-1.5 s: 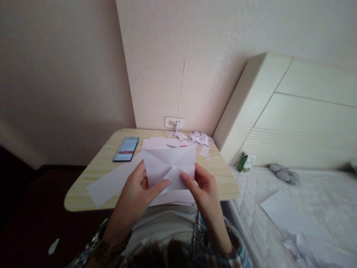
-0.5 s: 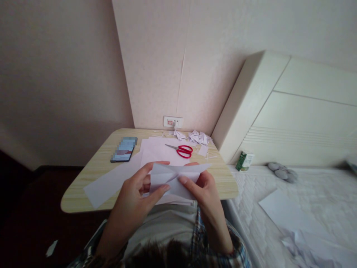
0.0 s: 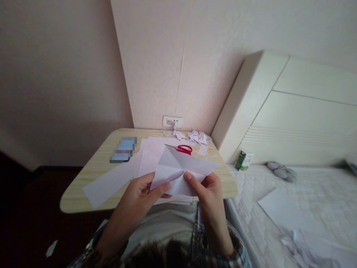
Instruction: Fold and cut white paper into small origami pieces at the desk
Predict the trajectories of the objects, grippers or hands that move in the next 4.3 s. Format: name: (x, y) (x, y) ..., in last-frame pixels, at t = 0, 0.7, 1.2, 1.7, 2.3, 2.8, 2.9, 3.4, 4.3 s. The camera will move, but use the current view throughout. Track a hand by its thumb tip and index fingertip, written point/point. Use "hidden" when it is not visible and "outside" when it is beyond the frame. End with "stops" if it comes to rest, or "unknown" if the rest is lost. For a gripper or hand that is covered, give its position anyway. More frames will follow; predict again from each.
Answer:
creased white origami paper: (181, 170) (179, 175) (181, 173) (181, 173) (174, 172) (167, 175) (167, 177) (165, 162) (164, 162)
left hand: (172, 181)/(173, 182) (173, 180)/(170, 185) (173, 180)/(172, 185) (167, 177)/(168, 190) (168, 176)/(167, 177) (168, 175)/(166, 171) (167, 174)/(166, 171) (157, 165)/(147, 156) (165, 170)/(163, 163)
right hand: (185, 172)/(183, 169) (179, 177)/(180, 170) (182, 174)/(182, 168) (185, 171)/(185, 161) (177, 176)/(177, 170) (171, 182)/(172, 181) (170, 181)/(172, 180) (177, 175)/(184, 186) (190, 168)/(189, 159)

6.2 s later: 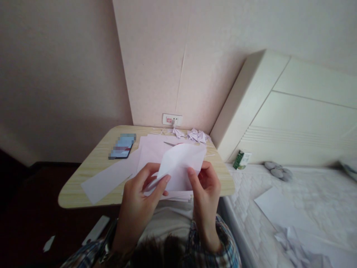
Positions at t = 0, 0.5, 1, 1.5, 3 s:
creased white origami paper: (180, 167) (171, 165) (171, 169) (178, 171) (180, 168)
left hand: (172, 175)/(167, 176) (169, 174)/(164, 172) (169, 176)/(164, 173) (169, 176)/(168, 179) (171, 184)/(175, 169)
right hand: (189, 168)/(191, 172) (187, 177)/(185, 178) (183, 184)/(178, 178) (181, 179)/(181, 170) (173, 180)/(182, 158)

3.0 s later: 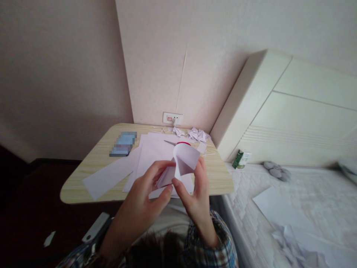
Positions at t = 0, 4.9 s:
creased white origami paper: (181, 165) (172, 187)
right hand: (174, 177)/(182, 156) (176, 193)/(171, 168)

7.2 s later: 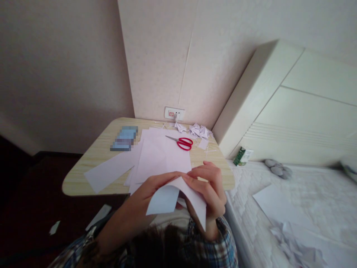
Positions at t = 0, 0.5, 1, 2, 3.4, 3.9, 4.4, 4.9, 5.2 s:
creased white origami paper: (178, 195) (170, 185) (174, 182) (175, 186) (176, 184) (175, 185) (175, 193) (171, 175) (174, 184)
right hand: (189, 185)/(182, 181) (181, 185)/(172, 168) (195, 194)/(168, 171) (184, 170)/(185, 167) (181, 170)/(184, 172) (183, 169)/(182, 174) (187, 169)/(185, 171) (178, 200)/(180, 174) (186, 177)/(177, 178)

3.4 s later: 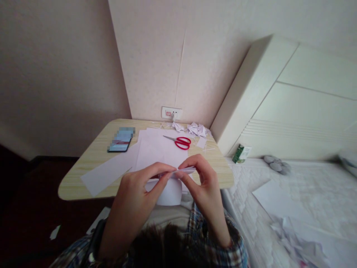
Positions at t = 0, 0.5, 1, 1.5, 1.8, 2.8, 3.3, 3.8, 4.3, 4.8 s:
creased white origami paper: (172, 185) (172, 185) (172, 193) (166, 175) (170, 185) (175, 188) (179, 189) (176, 185) (164, 181) (170, 165)
left hand: (170, 173)/(175, 176) (170, 173)/(175, 177) (171, 177)/(175, 183) (166, 165)/(157, 165) (173, 174)/(168, 176) (174, 171)/(178, 169) (174, 175)/(180, 172) (170, 170)/(173, 176) (157, 158)/(154, 182) (163, 169)/(157, 154)
right hand: (177, 170)/(180, 172) (179, 169)/(178, 174) (183, 169)/(181, 171) (173, 200)/(175, 174) (182, 177)/(173, 178) (176, 172)/(181, 167) (177, 172)/(183, 173) (179, 169)/(185, 180) (170, 176)/(175, 164) (184, 162)/(188, 165)

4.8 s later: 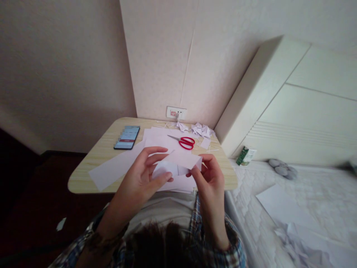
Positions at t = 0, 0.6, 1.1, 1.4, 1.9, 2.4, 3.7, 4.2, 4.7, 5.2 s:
creased white origami paper: (176, 164) (172, 165) (169, 180) (170, 183) (167, 181) (166, 173) (173, 168) (173, 172) stops
left hand: (170, 167)/(164, 153) (170, 170)/(163, 156) (167, 174)/(168, 163) (166, 175)/(170, 166) (170, 177)/(172, 167) (166, 171)/(167, 159) (165, 168)/(166, 170) (167, 169)/(172, 162) (173, 167)/(171, 157) (173, 170)/(163, 156)
right hand: (190, 162)/(194, 164) (192, 166)/(191, 167) (187, 174)/(177, 165) (189, 176)/(175, 163) (189, 174)/(172, 166) (185, 171)/(178, 160) (183, 176)/(174, 161) (181, 179)/(170, 160) (186, 184)/(179, 162) (185, 186)/(179, 164)

